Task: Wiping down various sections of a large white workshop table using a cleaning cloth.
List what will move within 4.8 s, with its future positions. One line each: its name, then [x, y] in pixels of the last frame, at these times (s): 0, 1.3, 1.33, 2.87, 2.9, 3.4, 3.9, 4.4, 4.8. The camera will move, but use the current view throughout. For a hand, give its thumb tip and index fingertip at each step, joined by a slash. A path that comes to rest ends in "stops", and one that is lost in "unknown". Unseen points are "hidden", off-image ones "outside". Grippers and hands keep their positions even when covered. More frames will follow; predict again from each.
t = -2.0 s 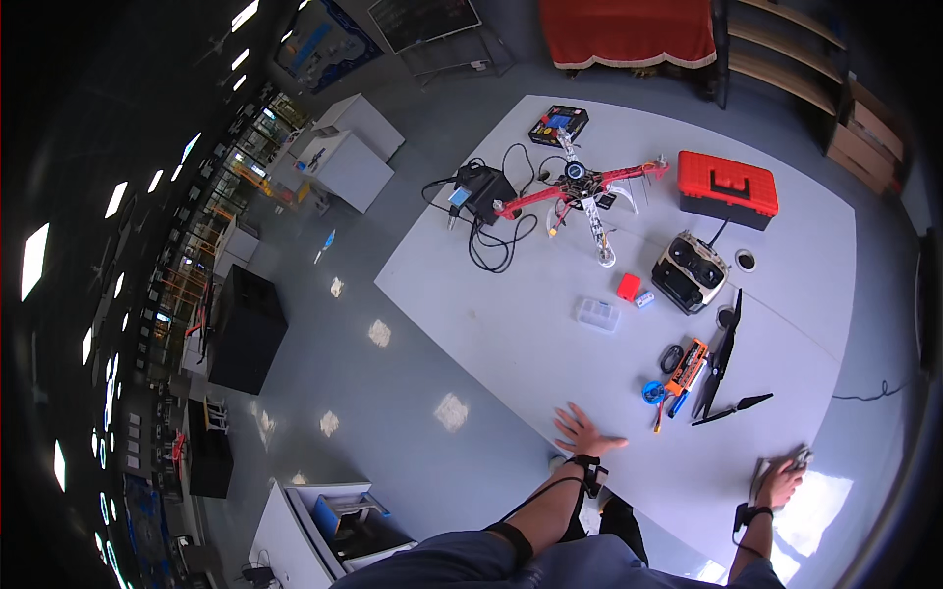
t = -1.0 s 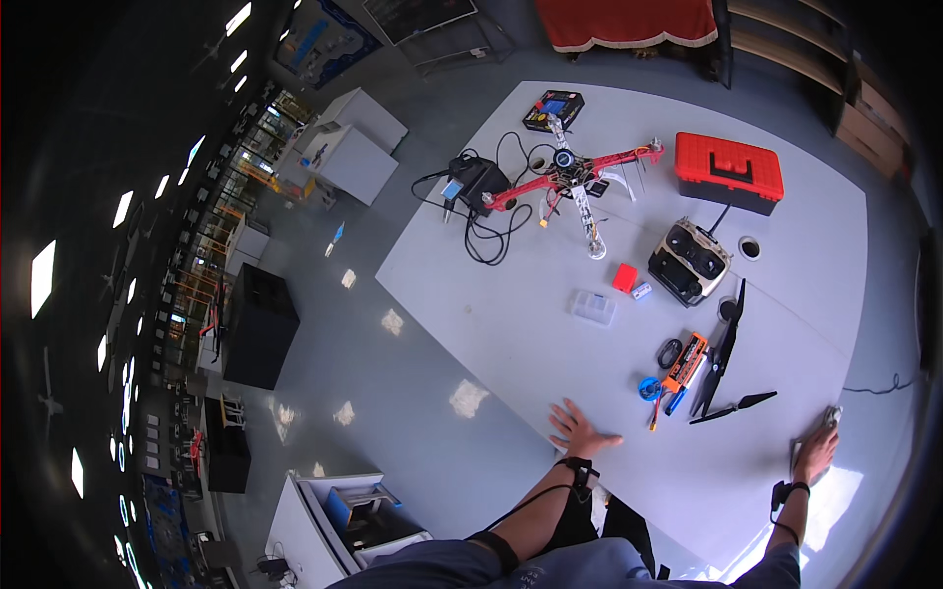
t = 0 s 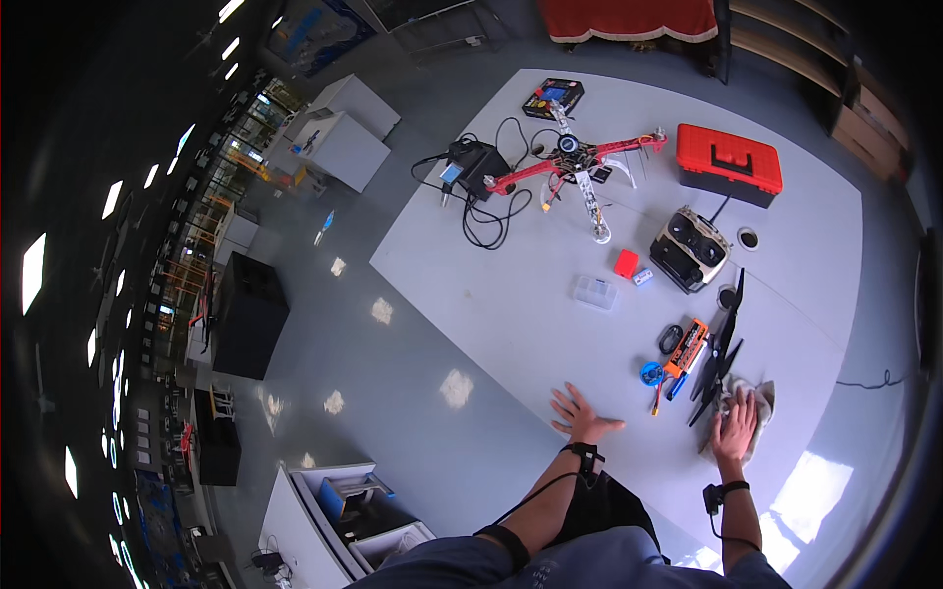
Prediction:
grey-white cleaning cloth: [744, 414] [732, 422] [723, 439] [815, 323] [811, 333] [784, 383] [747, 417] [715, 465] [666, 458]
black two-blade propeller: [718, 383] [700, 375] stops
left hand: [625, 423]/[563, 386] [609, 407]/[555, 370] [604, 407]/[555, 376] [694, 456]/[666, 448] [695, 454]/[669, 445] [698, 450]/[672, 441] [680, 451]/[662, 441] [678, 472]/[670, 465] [660, 495]/[668, 487]
right hand: [721, 414]/[730, 399] [710, 425]/[722, 409] [701, 441]/[712, 424] [804, 329]/[804, 311] [802, 342]/[801, 322] [775, 402]/[776, 385] [738, 426]/[743, 396] [707, 496]/[695, 476] [658, 483]/[643, 461]

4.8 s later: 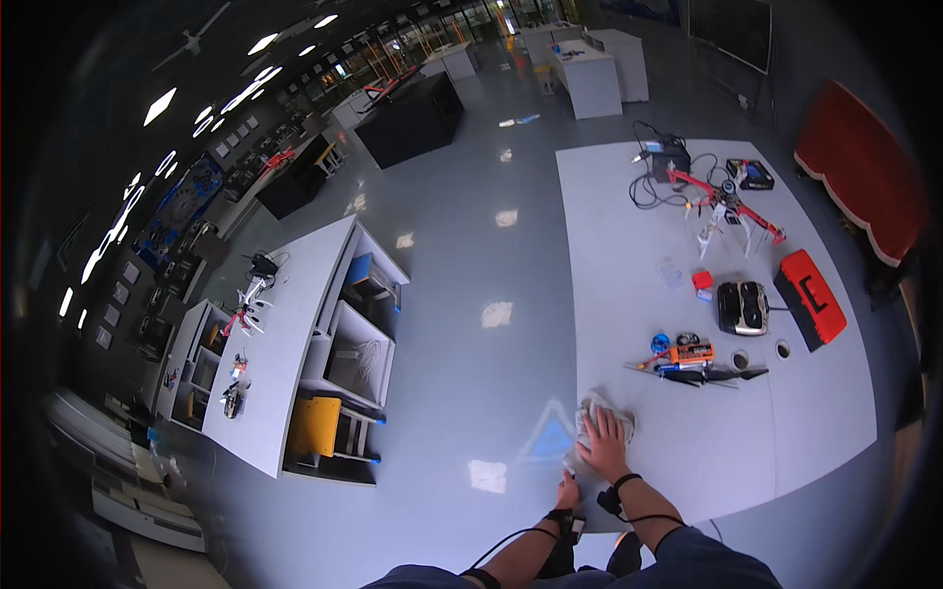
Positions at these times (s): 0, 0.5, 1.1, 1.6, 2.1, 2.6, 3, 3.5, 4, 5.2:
grey-white cleaning cloth: [601, 431] [639, 479] [756, 455] [688, 460] [668, 449] [620, 485] [599, 494] [777, 461] [711, 473] [843, 417]
left hand: [564, 469]/[570, 478] [586, 479]/[547, 484] [607, 496]/[543, 485] [611, 499]/[546, 491] [619, 482]/[556, 478] [579, 485]/[573, 479] [569, 498]/[564, 492] [574, 516]/[537, 500] [637, 499]/[599, 478] [794, 326]/[788, 290]
right hand: [578, 445]/[588, 415] [623, 509]/[619, 482] [745, 448]/[764, 440] [669, 473]/[677, 451] [656, 483]/[656, 439] [625, 523]/[600, 492] [606, 518]/[583, 504] [761, 491]/[769, 455] [691, 509]/[696, 468] [833, 416]/[847, 398]

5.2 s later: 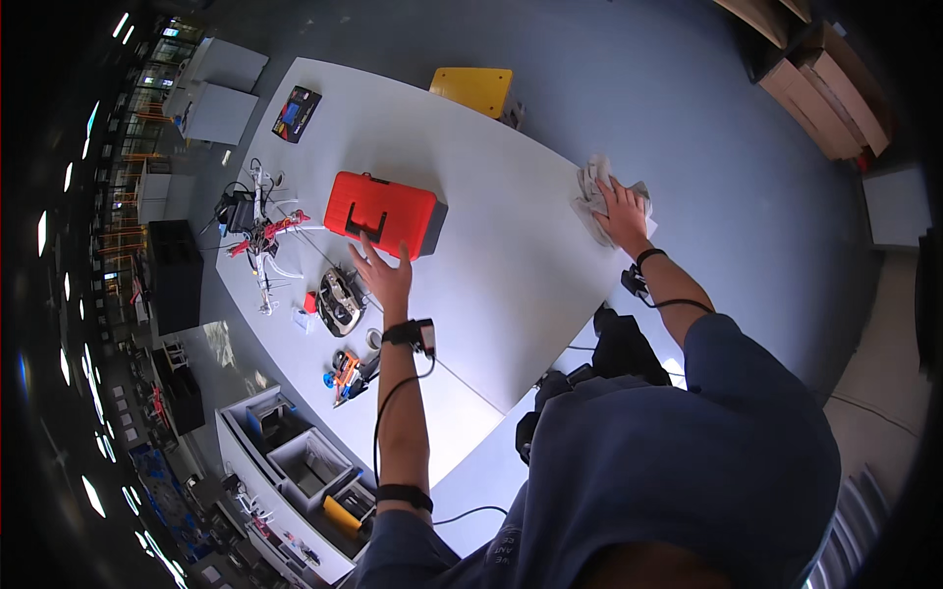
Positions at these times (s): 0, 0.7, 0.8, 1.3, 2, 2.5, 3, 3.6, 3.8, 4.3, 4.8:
grey-white cleaning cloth: [611, 203] [611, 203] [613, 196] [457, 245] [486, 284] [476, 283] [416, 245] [482, 297] [484, 275] [427, 214] [400, 265]
red and black toolbox: [385, 215] [437, 241] [457, 248] [461, 267] stops
left hand: [403, 243]/[360, 230] [481, 264]/[443, 243] [500, 275]/[463, 251] [459, 297]/[458, 298] [433, 317]/[418, 316] [482, 278]/[451, 264] [415, 241]/[390, 236] [514, 293]/[467, 280] [518, 262]/[468, 243] [436, 194]/[405, 202] [386, 244]/[380, 266]
right hand: [593, 214]/[599, 178] [600, 215]/[597, 181] [597, 208]/[598, 176] [457, 268]/[425, 250] [498, 304]/[463, 288] [583, 211]/[579, 180] [577, 218]/[572, 188] stops

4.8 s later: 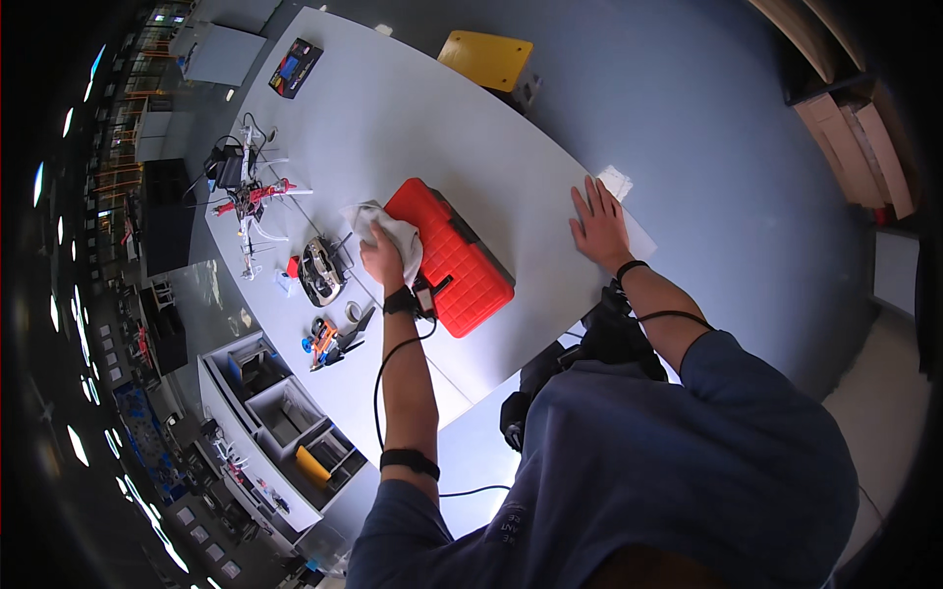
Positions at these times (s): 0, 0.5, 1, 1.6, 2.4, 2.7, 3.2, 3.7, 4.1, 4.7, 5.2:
grey-white cleaning cloth: [387, 240] [417, 267] [454, 302] [478, 302] [476, 299] [482, 305] [491, 265] [507, 263] [530, 278] [465, 257] [438, 208]
red and black toolbox: [448, 258] [448, 258] [442, 256] [447, 248] [450, 247] [450, 247] [443, 243] [447, 241] [449, 252] [473, 273] [476, 283]
left hand: [376, 219]/[368, 237] [405, 253]/[404, 266] [439, 298]/[436, 302] [454, 308]/[478, 294] [467, 305]/[492, 297] [436, 306]/[434, 321] [437, 249]/[413, 253] [454, 230]/[416, 252] [455, 243]/[418, 259] [484, 271]/[448, 273] [487, 268]/[443, 272]
right hand: [575, 219]/[576, 188] [478, 242]/[478, 206] [470, 248]/[468, 218] [470, 241]/[469, 211] [497, 325]/[465, 301] [505, 299]/[475, 288] [509, 290]/[489, 241] [529, 267]/[509, 231] [533, 281]/[519, 255] [479, 260]/[449, 235] [444, 202]/[437, 182]

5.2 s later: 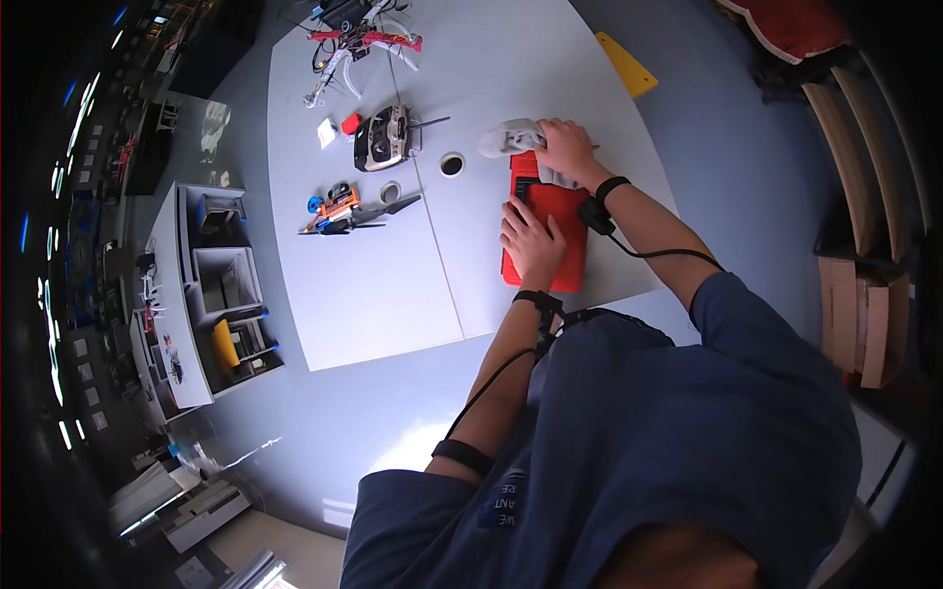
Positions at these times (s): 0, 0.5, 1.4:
grey-white cleaning cloth: [530, 147] [511, 180] [519, 180]
right hand: [540, 145]/[543, 126] [501, 179]/[505, 164] [496, 212]/[503, 205]

